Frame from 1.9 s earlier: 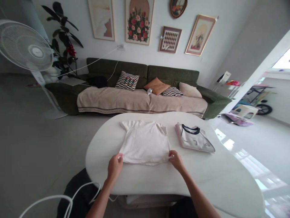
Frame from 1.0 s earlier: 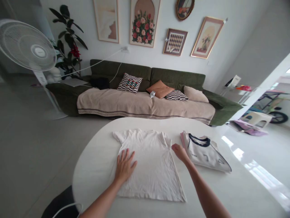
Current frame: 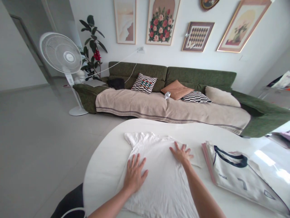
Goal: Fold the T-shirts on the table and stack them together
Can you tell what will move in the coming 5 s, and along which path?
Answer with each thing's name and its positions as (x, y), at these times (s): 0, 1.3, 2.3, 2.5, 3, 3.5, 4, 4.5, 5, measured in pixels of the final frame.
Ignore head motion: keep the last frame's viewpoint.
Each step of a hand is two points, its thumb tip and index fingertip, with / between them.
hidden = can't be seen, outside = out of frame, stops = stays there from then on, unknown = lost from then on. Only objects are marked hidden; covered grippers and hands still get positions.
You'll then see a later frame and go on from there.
left hand: (146, 172)/(146, 159) (144, 174)/(145, 160) (146, 172)/(145, 159) (146, 172)/(145, 159) (146, 172)/(145, 159) (146, 172)/(145, 159) (147, 174)/(144, 159) (132, 203)/(133, 184) (130, 156)/(125, 150)
right hand: (171, 147)/(176, 143) (132, 140)/(130, 140) (148, 143)/(150, 137) (189, 155)/(192, 153) (195, 157)/(196, 155) (172, 158)/(179, 150) (178, 197)/(187, 184) outside/(193, 202) outside/(128, 205)

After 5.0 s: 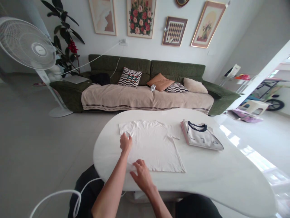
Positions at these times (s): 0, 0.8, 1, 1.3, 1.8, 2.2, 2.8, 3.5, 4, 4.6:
plain white T-shirt: (152, 145) (151, 146) (150, 147) (151, 147) (154, 144) (159, 144) (160, 145) (160, 145) (155, 151) (153, 148)
left hand: (129, 137)/(124, 134) (122, 131)/(120, 125) (123, 127)/(120, 124) (122, 128)/(120, 127) (132, 118)/(131, 119) unknown
right hand: (134, 172)/(134, 165) (126, 179)/(122, 175) (124, 179)/(121, 177) (125, 178)/(122, 173) (141, 168)/(140, 168) (151, 165)/(155, 168) (153, 163)/(155, 163) (159, 169)/(157, 167) (155, 142)/(153, 145) (154, 132)/(156, 133)

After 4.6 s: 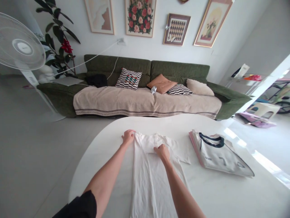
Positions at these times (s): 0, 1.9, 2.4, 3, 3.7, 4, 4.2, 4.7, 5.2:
plain white T-shirt: (156, 173) (152, 181) (151, 177) (150, 177) (151, 177) (150, 174) (150, 173) (150, 178) (153, 182)
right hand: (156, 148)/(159, 149) (147, 161)/(143, 154) (168, 207)/(165, 196) (173, 210)/(168, 212) (168, 186)/(164, 191) (155, 144)/(155, 137) (152, 143)/(157, 137) (152, 163)/(155, 151) outside

